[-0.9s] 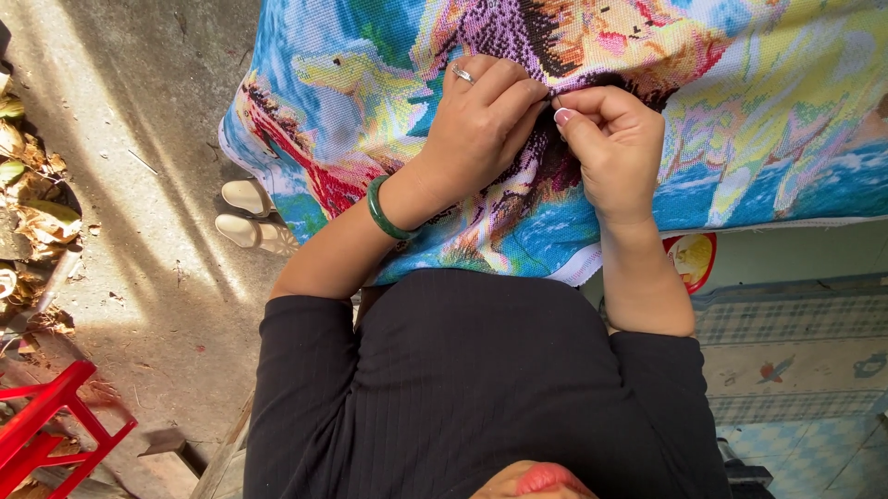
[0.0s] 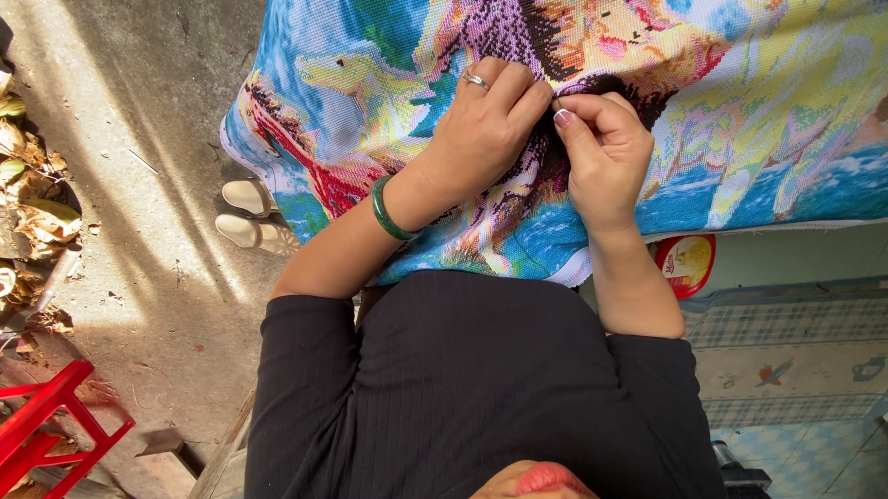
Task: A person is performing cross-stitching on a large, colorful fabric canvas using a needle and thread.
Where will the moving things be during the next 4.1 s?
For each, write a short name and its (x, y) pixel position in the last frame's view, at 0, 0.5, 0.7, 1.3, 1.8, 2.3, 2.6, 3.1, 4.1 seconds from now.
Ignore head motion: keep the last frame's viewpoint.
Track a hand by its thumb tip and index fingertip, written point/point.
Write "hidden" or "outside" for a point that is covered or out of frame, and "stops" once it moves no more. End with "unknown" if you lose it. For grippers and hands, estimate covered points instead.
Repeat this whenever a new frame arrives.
needle with dark red thread: (556, 103) (555, 103) (555, 101) (792, 216) (812, 227) (556, 105) stops
left hand: (537, 92)/(532, 104) (539, 93)/(530, 107) (539, 96)/(530, 106) (536, 94)/(538, 87) (514, 91)/(548, 113) (534, 86)/(535, 83) (535, 87)/(535, 86) (534, 93)/(535, 88) (537, 97)/(534, 98)
right hand: (562, 112)/(558, 105) (561, 108)/(559, 103) (557, 105)/(564, 104) (875, 178)/(827, 158) (876, 235)/(831, 228) (558, 112)/(559, 105) (560, 104)/(560, 100) (559, 107)/(558, 102) (557, 104)/(576, 102)

